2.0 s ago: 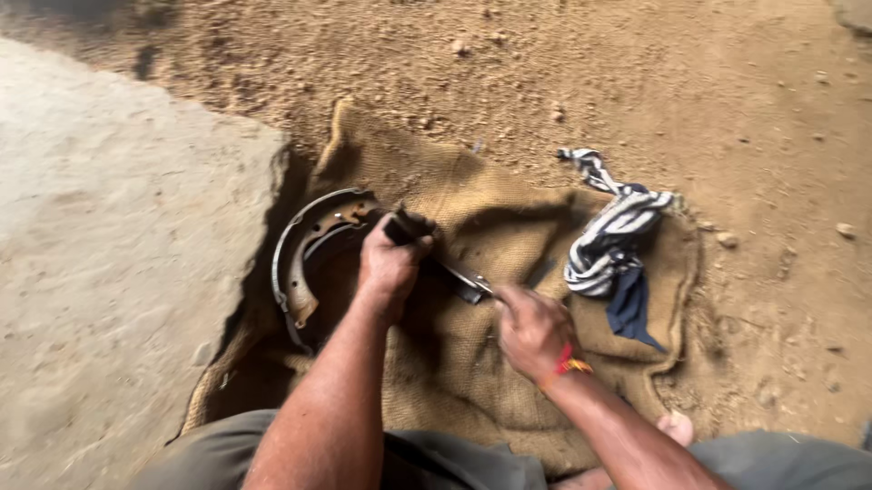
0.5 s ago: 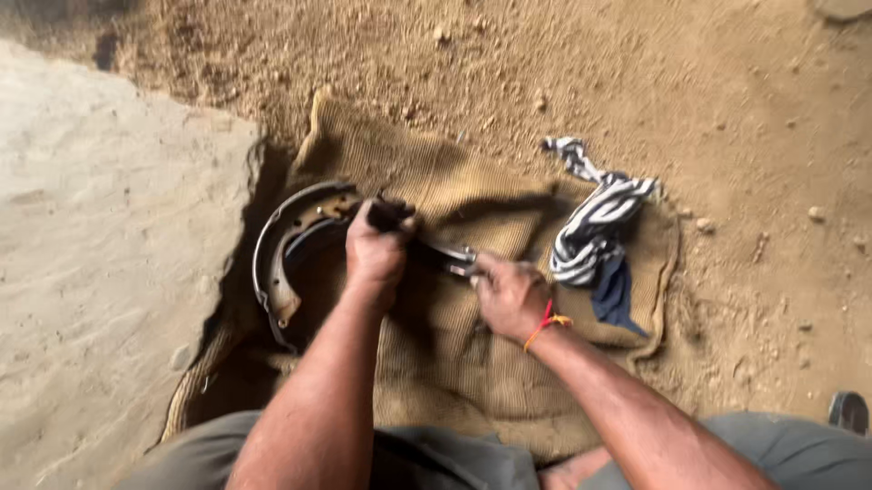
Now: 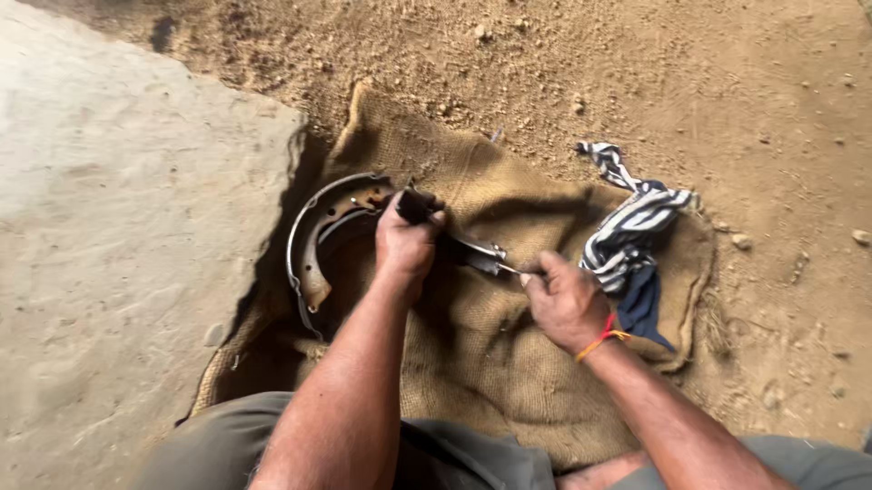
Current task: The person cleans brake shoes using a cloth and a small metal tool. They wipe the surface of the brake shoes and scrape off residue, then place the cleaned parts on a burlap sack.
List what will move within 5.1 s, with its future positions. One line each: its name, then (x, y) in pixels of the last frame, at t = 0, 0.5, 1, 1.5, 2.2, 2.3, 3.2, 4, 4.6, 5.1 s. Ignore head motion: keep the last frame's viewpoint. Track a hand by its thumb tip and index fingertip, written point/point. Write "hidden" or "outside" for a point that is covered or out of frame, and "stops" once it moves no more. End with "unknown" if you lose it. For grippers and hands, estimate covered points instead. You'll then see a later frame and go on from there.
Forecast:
dark curved brake shoe: (452, 241) (459, 240) (455, 247) (464, 246) (490, 262) (490, 261) (481, 256) (482, 253) (483, 256) (477, 271)
small thin metal scraper: (510, 268) (494, 264) (495, 276) (541, 269) (560, 268) (552, 268) (522, 254) (513, 254) (521, 253) (546, 256)
left hand: (444, 218)/(434, 206) (455, 213)/(444, 204) (450, 218)/(439, 207) (463, 214)/(440, 198) (474, 257)/(448, 252) (477, 254)/(442, 252) (470, 234)/(440, 244) (472, 234)/(442, 238) (471, 236)/(440, 241) (469, 253)/(431, 252)
right hand: (525, 276)/(527, 279) (505, 275)/(511, 266) (510, 285)/(515, 278) (554, 273)/(555, 274) (574, 281)/(574, 275) (562, 273)/(562, 265) (535, 259)/(530, 257) (528, 270)/(525, 265) (532, 270)/(524, 260) (556, 261)/(550, 257)

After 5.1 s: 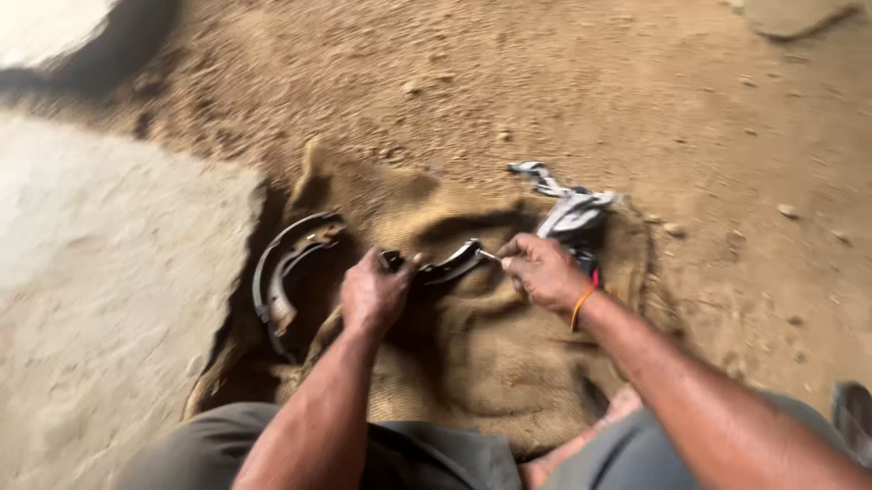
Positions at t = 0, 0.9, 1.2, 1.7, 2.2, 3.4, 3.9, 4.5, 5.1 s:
dark curved brake shoe: (432, 274) (447, 278) (444, 287) (449, 296) (454, 297) (459, 202) (418, 210) (449, 232) (438, 233)
small thin metal scraper: (492, 256) hidden hidden hidden (544, 297) stops
navy and white striped cloth: (575, 215) (524, 232) (537, 249) (592, 229) (672, 230) (504, 236) (469, 261) (465, 266) (480, 276)
left hand: (420, 258)/(392, 263) (449, 246)/(420, 272) (442, 247)/(413, 286) (441, 253)/(393, 307) (443, 250)/(412, 296) (478, 235)/(485, 236) (414, 218)/(442, 239) (446, 230)/(453, 240) (436, 230)/(431, 237)
right hand: (503, 260)/(499, 258) (524, 250)/(520, 249) (493, 316)/(477, 279) (663, 170)/(664, 164) (737, 166)/(728, 182) (493, 251)/(495, 223) (486, 288)/(472, 278) (467, 272)/(461, 266) (463, 308)/(462, 304)

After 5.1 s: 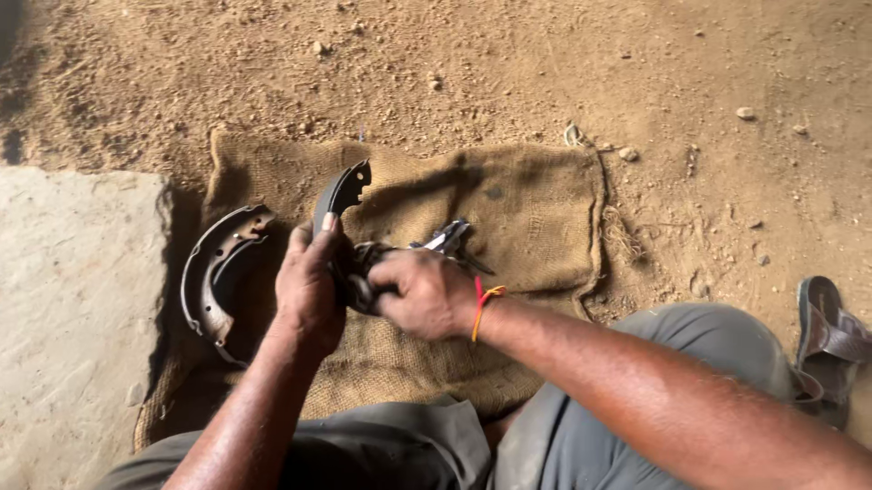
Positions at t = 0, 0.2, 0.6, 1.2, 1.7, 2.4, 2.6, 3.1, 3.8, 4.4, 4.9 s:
dark curved brake shoe: (334, 225) (336, 238) (352, 287) (352, 285) (352, 272) (327, 259) (347, 271) (341, 273) (325, 254) (340, 255) (337, 249)
navy and white striped cloth: (388, 261) (380, 277) (377, 240) (377, 244) (384, 244) (376, 240) (376, 249) (376, 229) (368, 255) (376, 237) (387, 234)
left hand: (328, 222)/(329, 230) (321, 215)/(328, 217) (355, 234)/(371, 248) (350, 234)/(365, 226) (352, 237)/(358, 211) (320, 212)/(357, 210) (344, 224)/(352, 208) (340, 232)/(338, 209) (313, 220)/(330, 230) (338, 229)/(336, 197) (332, 229)/(336, 189)
right hand: (379, 299)/(379, 295) (389, 265)/(395, 271) (393, 272)/(373, 251) (392, 281)/(364, 240) (412, 246)/(388, 207) (371, 308)/(337, 272) (409, 276)/(362, 228) (392, 297)/(366, 232) (390, 302)/(323, 274) (405, 259)/(378, 186) (400, 272)/(386, 232)

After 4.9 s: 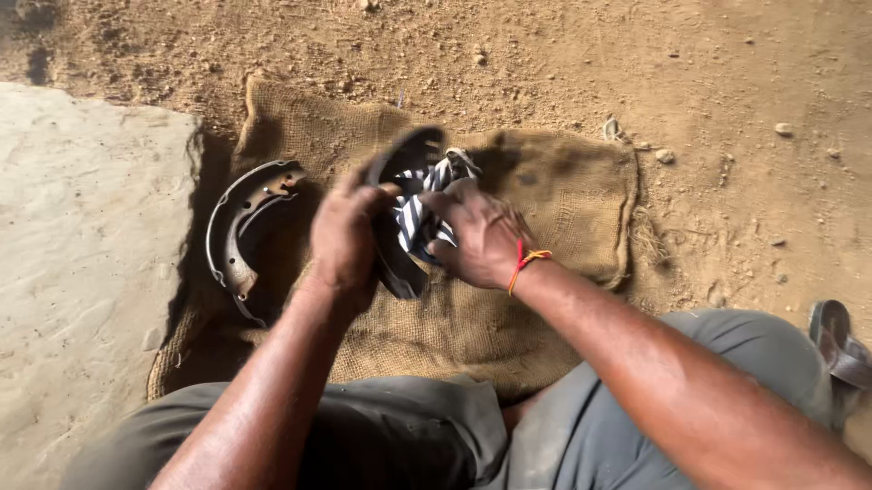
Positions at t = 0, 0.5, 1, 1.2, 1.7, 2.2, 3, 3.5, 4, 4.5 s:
dark curved brake shoe: (384, 211) (343, 193) (352, 202) (337, 192) (405, 253) (325, 212) (380, 221) (385, 216) (396, 193) (394, 226)
navy and white striped cloth: (429, 204) (419, 187) (395, 219) (400, 208) (411, 169) (364, 166) (401, 140) (426, 210) stops
left hand: (385, 189)/(388, 149) (358, 185)/(343, 154) (338, 167)/(345, 166) (315, 148)/(328, 144) (356, 164)/(444, 179) (244, 125)/(359, 134) (367, 169)/(390, 208) (400, 180)/(393, 210) (391, 171)/(389, 211) (421, 197)/(416, 225)
right hand: (437, 245)/(428, 202) (446, 195)/(446, 182) (400, 252)/(403, 234) (408, 209)/(415, 208) (407, 217)/(407, 179) (369, 277)/(366, 230) (410, 175)/(398, 150) (424, 177)/(408, 174) (447, 164)/(424, 177) (434, 172)/(416, 176)

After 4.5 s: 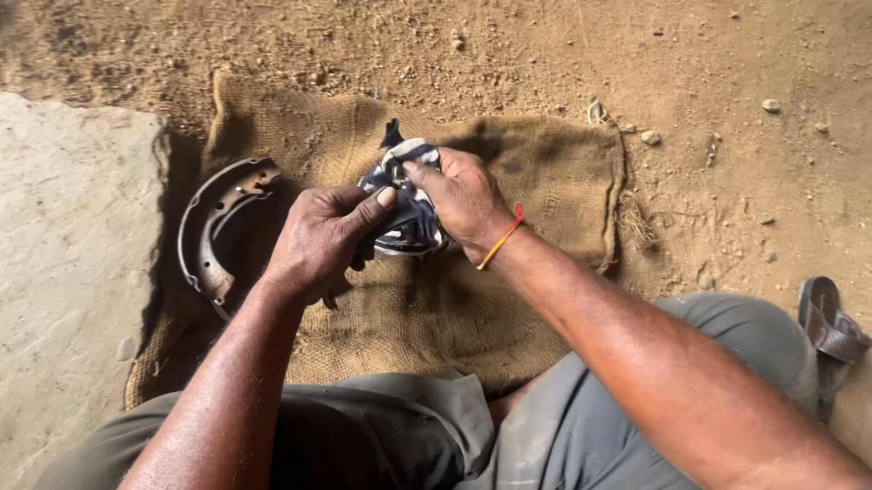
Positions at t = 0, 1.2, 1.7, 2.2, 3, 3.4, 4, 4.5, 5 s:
dark curved brake shoe: (368, 225) (346, 229) (314, 176) (381, 195) (333, 175) (346, 191) (335, 192) (345, 200) (315, 187)
navy and white striped cloth: (405, 199) (382, 198) (347, 219) (426, 157) (380, 186) (386, 208) (377, 190) (385, 201) (377, 205)
left hand: (394, 193)/(392, 222) (336, 164)/(339, 201) (282, 147)/(317, 159) (407, 195)/(389, 177) (323, 160)/(336, 163) (344, 165)/(351, 167) (320, 159)/(335, 182) (339, 161)/(348, 173) (296, 154)/(309, 172)
right hand: (409, 166)/(391, 170) (365, 209)/(356, 215) (332, 254)/(325, 239) (430, 155)/(418, 148) (343, 228)/(344, 209) (393, 194)/(375, 185) (363, 246)/(345, 222) (388, 191)/(376, 189) (374, 264)/(366, 260)

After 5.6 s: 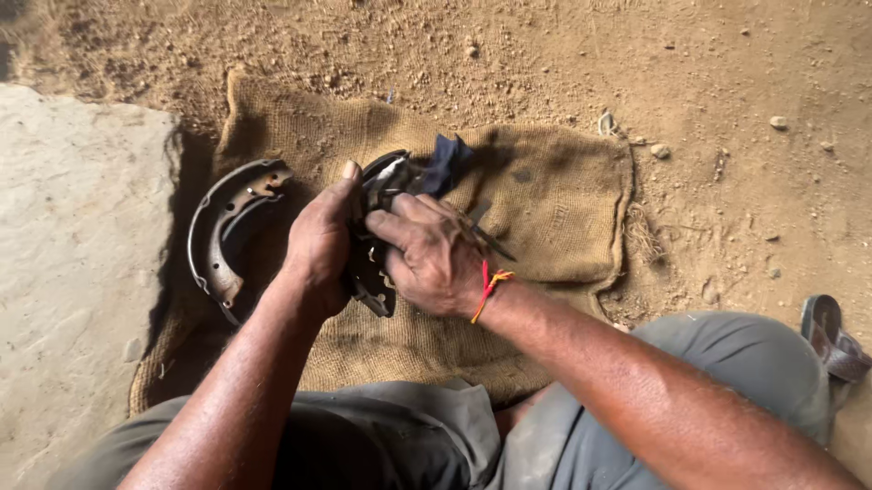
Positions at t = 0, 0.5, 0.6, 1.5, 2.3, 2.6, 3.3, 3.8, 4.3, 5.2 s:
dark curved brake shoe: (358, 231) (363, 237) (361, 236) (344, 217) (336, 192) (338, 189) (317, 188) (317, 182) (321, 199) (370, 231)
navy and white striped cloth: (402, 181) (400, 202) (405, 182) (385, 190) (385, 196) (387, 187) (378, 186) (381, 188) (389, 208) (410, 175)
left hand: (345, 165)/(369, 193) (362, 174)/(386, 174) (358, 177)/(380, 179) (341, 161)/(365, 170) (325, 164)/(335, 153) (330, 161)/(338, 147) (298, 153)/(306, 146) (306, 156)/(307, 144) (296, 160)/(302, 156) (352, 167)/(387, 184)
right hand: (393, 246)/(369, 223) (426, 210)/(405, 181) (406, 239)/(377, 207) (391, 265)/(363, 245) (379, 272)/(360, 253) (385, 267)/(358, 247) (387, 267)/(363, 263) (367, 272)/(344, 228) (418, 194)/(401, 188) (389, 211)/(382, 171)

